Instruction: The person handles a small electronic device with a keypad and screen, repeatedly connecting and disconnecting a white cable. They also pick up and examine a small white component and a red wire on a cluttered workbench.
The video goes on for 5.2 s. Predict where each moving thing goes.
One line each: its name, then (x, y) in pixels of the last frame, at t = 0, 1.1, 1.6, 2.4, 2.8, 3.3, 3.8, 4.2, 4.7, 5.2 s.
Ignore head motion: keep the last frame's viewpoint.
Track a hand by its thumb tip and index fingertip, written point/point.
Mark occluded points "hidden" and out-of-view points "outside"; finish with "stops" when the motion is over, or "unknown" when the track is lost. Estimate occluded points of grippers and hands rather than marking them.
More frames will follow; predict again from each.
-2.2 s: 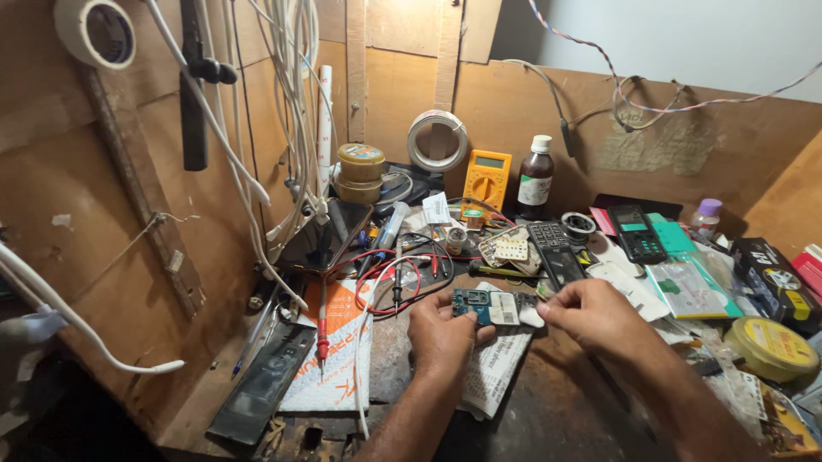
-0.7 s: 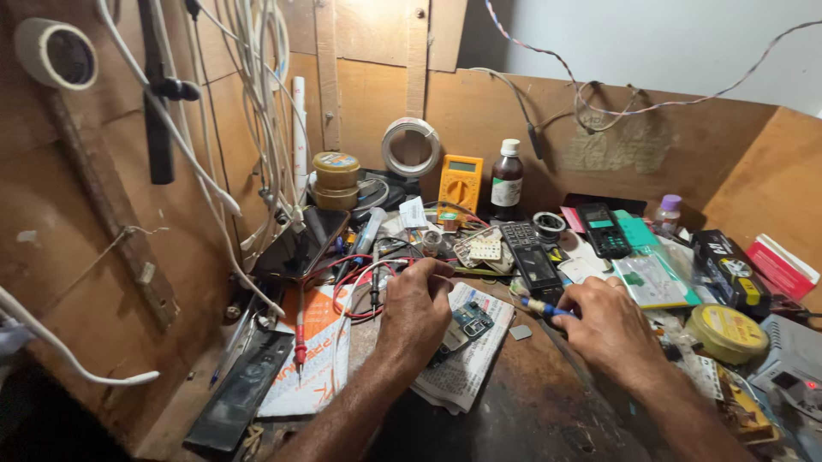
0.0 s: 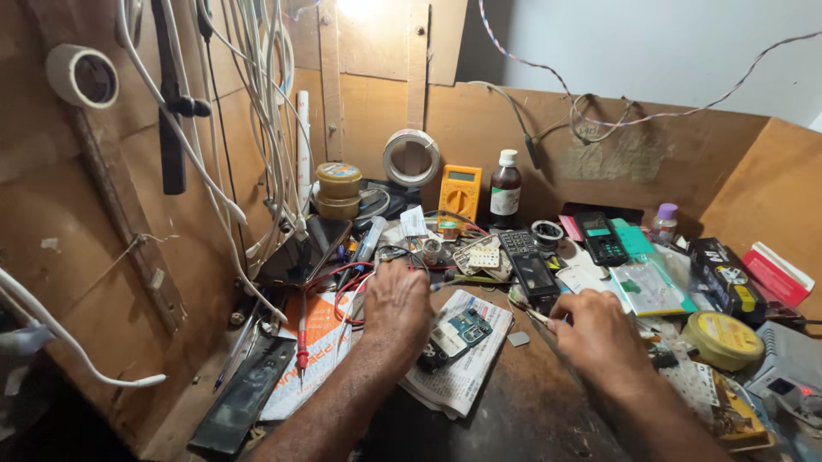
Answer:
blue phone circuit board: (456, 335) (456, 335) (456, 335) (476, 330) (479, 333) (476, 331) (471, 325) (465, 325) stops
blue-handled small brush: hidden (380, 334) (391, 324) (393, 324) (400, 322) stops
worn beige toothbrush: (546, 321) (546, 274) (537, 300) (544, 303) (548, 308) (542, 306) (505, 319) (486, 340) (487, 337) (481, 322)
left hand: (415, 309)/(411, 303) (448, 304)/(454, 296) (469, 310)/(469, 297) (482, 338)/(451, 327) (492, 348)/(462, 326) (461, 340)/(457, 302) (462, 344)/(440, 280) (452, 345)/(430, 278) (460, 348)/(416, 274) (460, 344)/(418, 273)
right hand: (551, 324)/(555, 319) (565, 283)/(560, 280) (528, 310)/(539, 300) (537, 314)/(544, 312) (541, 314)/(549, 316) (541, 315)/(537, 295) (508, 336)/(502, 310) (497, 366)/(475, 326) (496, 363)/(478, 325) (484, 344)/(470, 315)

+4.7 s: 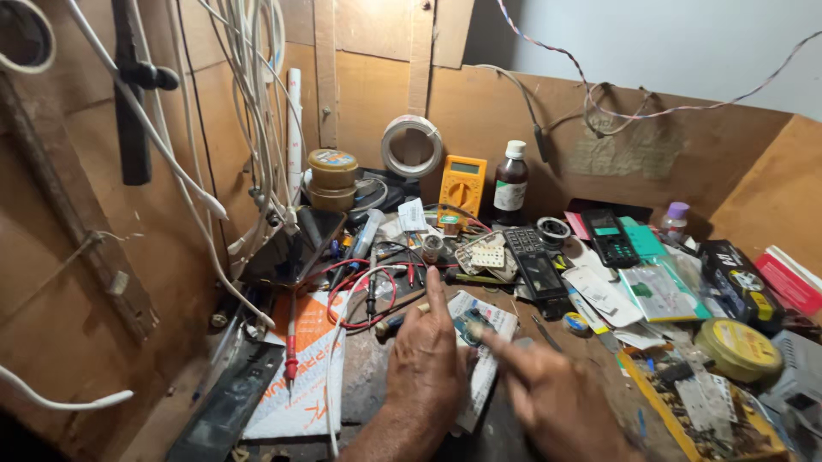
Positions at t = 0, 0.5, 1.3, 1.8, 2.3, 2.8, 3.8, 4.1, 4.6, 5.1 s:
worn beige toothbrush: (495, 343) (488, 326) (499, 321) (488, 321) (499, 329) (499, 340) (496, 339) (487, 346) (499, 340) (524, 317)
left hand: (464, 354)/(419, 273) (465, 350)/(421, 272) (468, 348)/(428, 276) (468, 342)/(432, 272) (466, 355)/(426, 287) (465, 358)/(427, 291) (466, 348)/(430, 278) (466, 350)/(426, 282) (467, 348)/(424, 279) (459, 353)/(428, 292)
right hand: (505, 371)/(485, 329) (491, 351)/(475, 318) (492, 333)/(489, 325) (483, 331)/(473, 303) (505, 344)/(494, 319) (505, 356)/(494, 332) (504, 367)/(482, 326) (497, 369)/(482, 338) (510, 361)/(494, 328) (524, 337)/(525, 315)

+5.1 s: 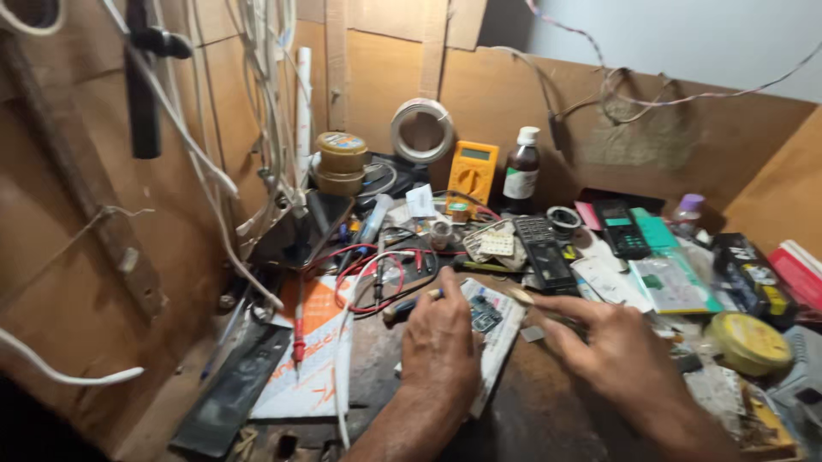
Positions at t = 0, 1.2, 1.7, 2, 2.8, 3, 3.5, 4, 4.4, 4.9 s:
worn beige toothbrush: (539, 305) (512, 311) (505, 333) (504, 328) (504, 322) (501, 321) (502, 319) (516, 331) (530, 333) (502, 322)
left hand: (472, 340)/(442, 277) (470, 335)/(437, 276) (474, 338)/(431, 261) (466, 341)/(425, 267) (467, 333)/(430, 263) (467, 340)/(428, 271) stops
right hand: (540, 326)/(540, 304) (525, 340)/(516, 318) (508, 344)/(501, 313) (508, 341)/(495, 311) (507, 341)/(491, 310) (502, 337)/(491, 310) (517, 350)/(503, 326) (525, 350)/(514, 323) (531, 351)/(519, 328) (509, 344)/(502, 321)

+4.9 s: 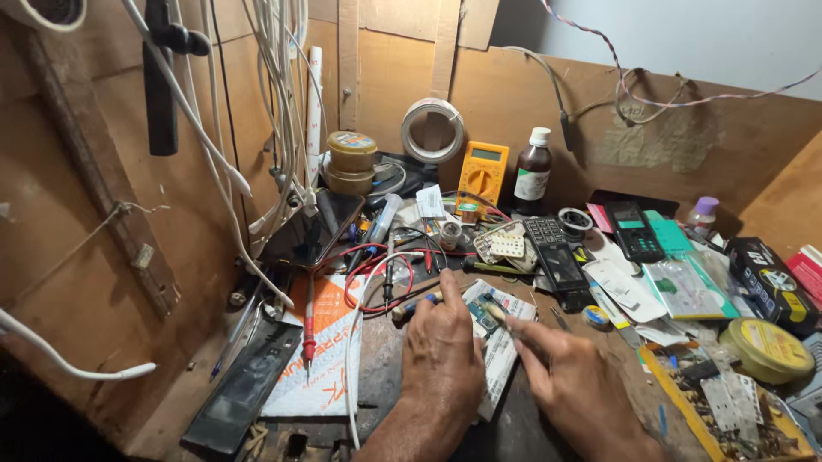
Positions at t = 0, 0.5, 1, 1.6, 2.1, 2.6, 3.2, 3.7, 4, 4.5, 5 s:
right hand: (520, 348)/(513, 325) (511, 346)/(502, 323) (515, 345)/(507, 320) (510, 341)/(498, 315) (515, 341)/(511, 319) (505, 348)/(496, 324) (523, 349)/(517, 333) (509, 344)/(499, 319) (520, 346)/(517, 325) (511, 346)/(500, 322) (520, 340)/(516, 321)

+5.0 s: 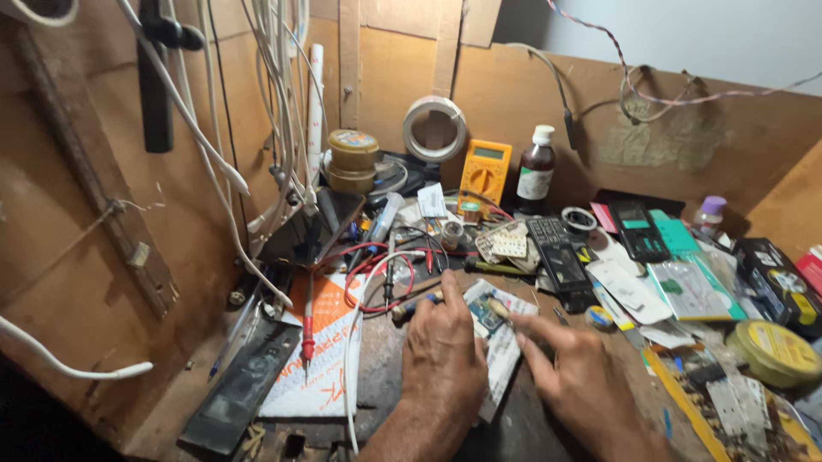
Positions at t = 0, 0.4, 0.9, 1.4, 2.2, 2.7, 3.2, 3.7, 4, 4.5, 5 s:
worn beige toothbrush: (516, 323) (516, 325) (510, 321) (507, 325) (502, 299) (510, 302) (508, 306) (527, 307) (539, 299) (548, 308) (541, 309)
left hand: (473, 344)/(436, 282) (472, 331)/(441, 268) (475, 332)/(438, 268) (472, 336)/(436, 274) (471, 339)/(440, 284) (472, 337)/(447, 295) (475, 338)/(450, 297) (475, 336)/(452, 290) (476, 340)/(452, 299) (474, 338)/(452, 304) (471, 337)/(446, 286)
right hand: (518, 341)/(514, 321) (517, 348)/(507, 324) (515, 346)/(507, 322) (513, 343)/(504, 322) (496, 309)/(487, 283) (511, 315)/(505, 295) (511, 322)/(497, 293) (525, 320)/(520, 298) (539, 310)/(535, 299) (547, 325)/(548, 311) (537, 328)/(529, 304)

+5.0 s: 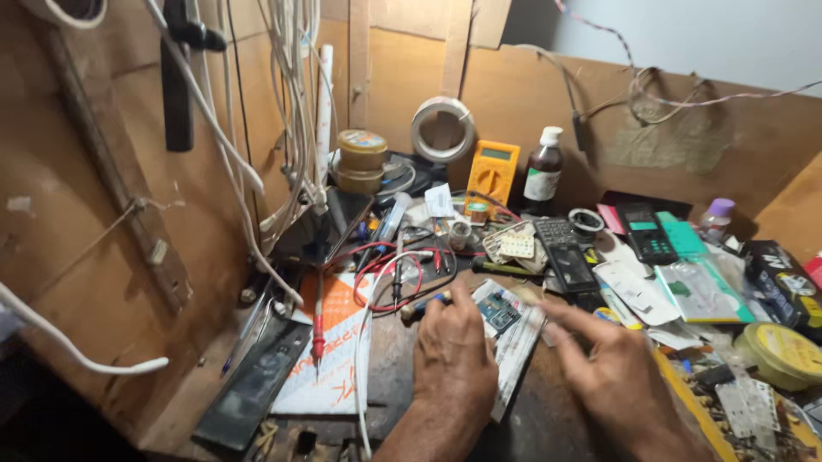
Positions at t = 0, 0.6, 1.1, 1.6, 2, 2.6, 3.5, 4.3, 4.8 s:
worn beige toothbrush: (550, 309) (520, 319) (551, 313) (522, 311) (528, 290) (517, 297) (510, 326) (520, 326) (525, 320)
left hand: (480, 337)/(455, 286) (483, 337)/(461, 296) (476, 334)/(459, 305) (474, 336)/(459, 306) (477, 338)/(460, 308) (479, 338)/(461, 306) (482, 338)/(459, 302) (483, 338)/(460, 302) (485, 338)/(465, 300)
right hand: (546, 328)/(538, 304) (525, 343)/(521, 318) (549, 336)/(551, 318) (529, 331)/(530, 320) (529, 306)/(527, 292) (514, 315)/(511, 299) (520, 343)/(512, 321) (523, 348)/(517, 323) (529, 343)/(519, 319)

